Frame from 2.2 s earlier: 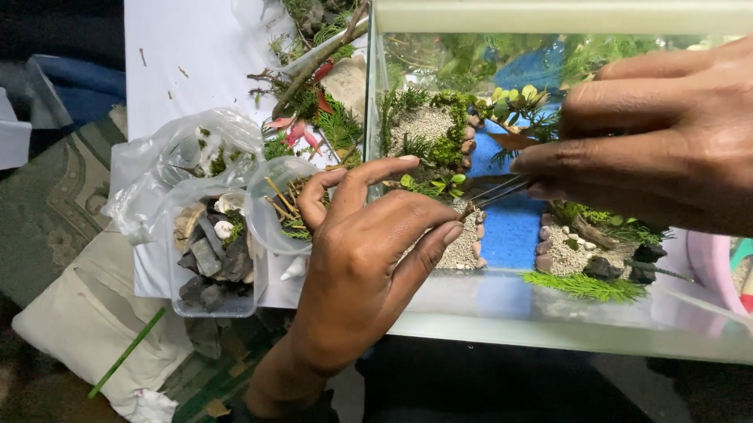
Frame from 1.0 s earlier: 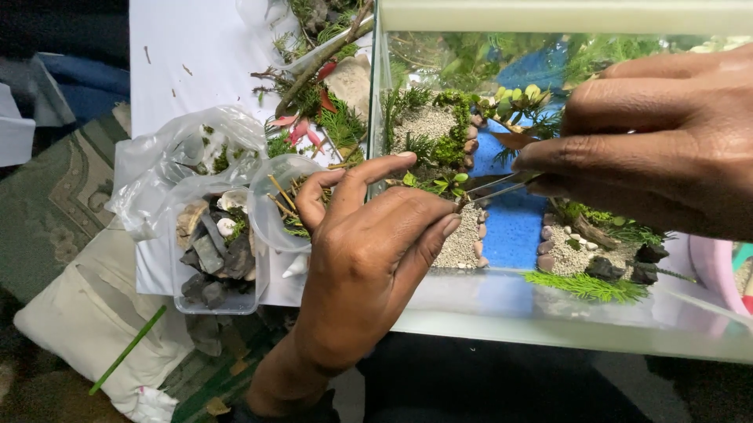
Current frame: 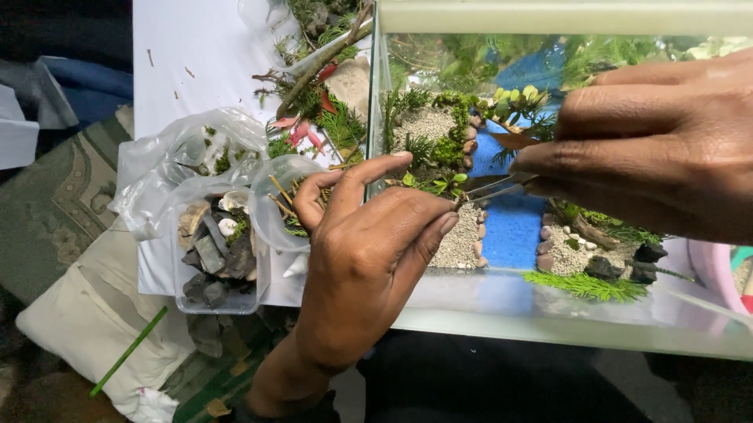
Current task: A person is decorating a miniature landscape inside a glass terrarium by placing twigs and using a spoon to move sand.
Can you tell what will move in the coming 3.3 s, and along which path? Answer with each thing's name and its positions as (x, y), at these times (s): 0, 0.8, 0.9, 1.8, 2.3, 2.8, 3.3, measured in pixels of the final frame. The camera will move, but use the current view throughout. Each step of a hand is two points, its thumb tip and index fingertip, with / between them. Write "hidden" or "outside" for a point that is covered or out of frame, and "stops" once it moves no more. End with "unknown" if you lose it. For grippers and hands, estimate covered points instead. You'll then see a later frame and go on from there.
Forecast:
left hand: (451, 219)/(450, 214) (436, 213)/(443, 185) (434, 211)/(444, 190) (428, 209)/(446, 199) (425, 210)/(449, 201) (434, 210)/(451, 200) (434, 210)/(451, 210)
right hand: (562, 189)/(523, 158) (526, 234)/(530, 252) (523, 248)/(515, 258) (495, 251)/(472, 243) (518, 275)/(508, 292) (498, 226)/(483, 237) (481, 226)/(475, 229)

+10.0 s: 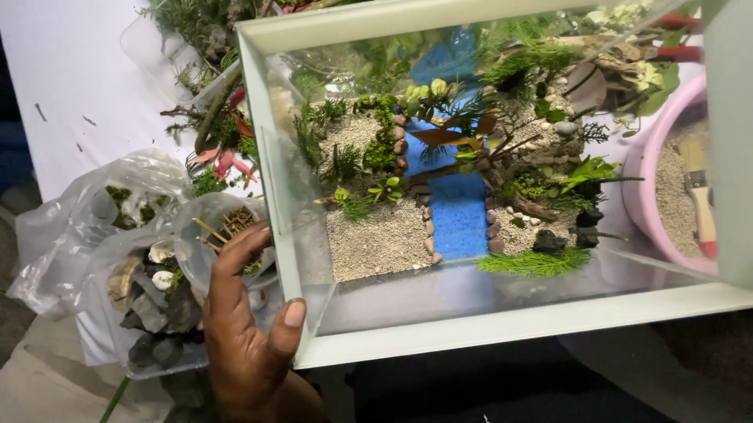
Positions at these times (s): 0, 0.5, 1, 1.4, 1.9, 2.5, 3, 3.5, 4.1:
green plastic spoon: hidden (607, 222) (397, 273) (411, 253) (407, 244) (403, 231) (405, 261) (387, 226) hidden
left hand: (291, 305)/(262, 232) (282, 305)/(269, 229) (261, 303)/(261, 229) (253, 290)/(263, 226) (247, 284)/(261, 226) (246, 285)/(262, 226) (245, 282)/(263, 226) (252, 288)/(264, 228) (246, 284)/(260, 224)

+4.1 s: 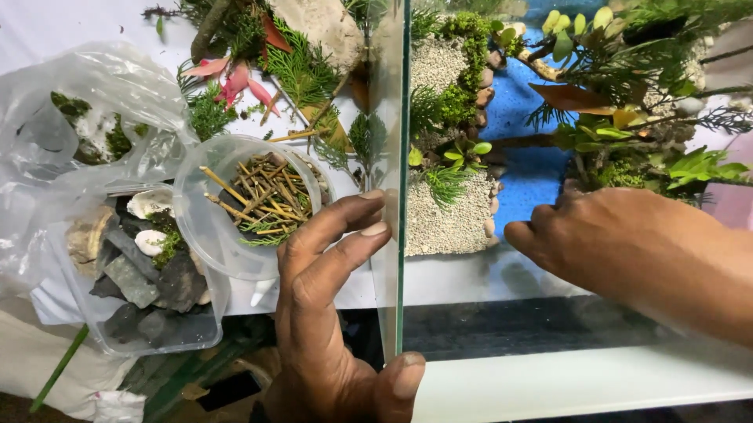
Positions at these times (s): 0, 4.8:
left hand: (386, 350)/(361, 224) (420, 383)/(369, 245)

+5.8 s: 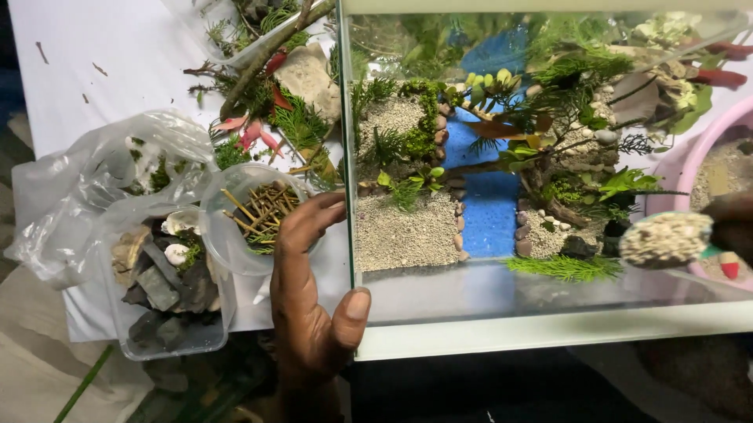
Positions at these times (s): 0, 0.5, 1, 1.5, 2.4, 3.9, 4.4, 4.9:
green plastic spoon: (668, 239) (455, 257) (426, 252) (426, 243) (427, 228) (435, 238) (428, 213) (434, 200)
left hand: (357, 294)/(339, 206) (347, 293)/(334, 206) (343, 287)/(331, 204) stops
right hand: (694, 236)/(682, 218) (498, 248)/(501, 235) (474, 244)/(459, 239) (483, 220)/(468, 220) (473, 228)/(459, 231) (490, 225)/(465, 235) (489, 220)/(457, 223) (506, 209)/(460, 209)

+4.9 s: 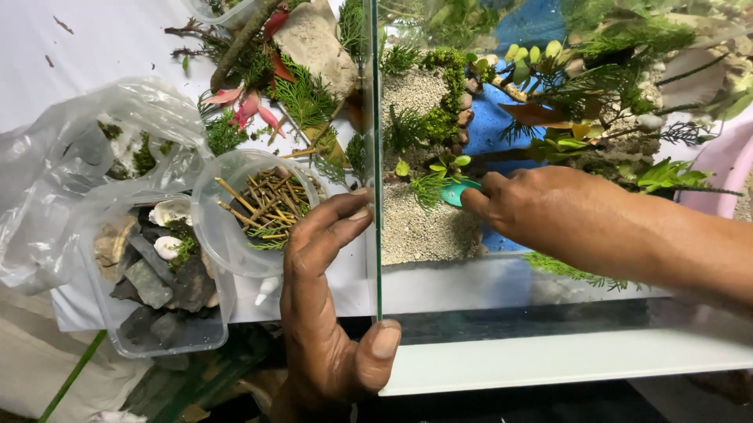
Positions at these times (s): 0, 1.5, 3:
green plastic spoon: (459, 193) (461, 240) (467, 191)
right hand: (540, 206)/(488, 204) (520, 222)/(495, 231) (543, 205)/(498, 206)

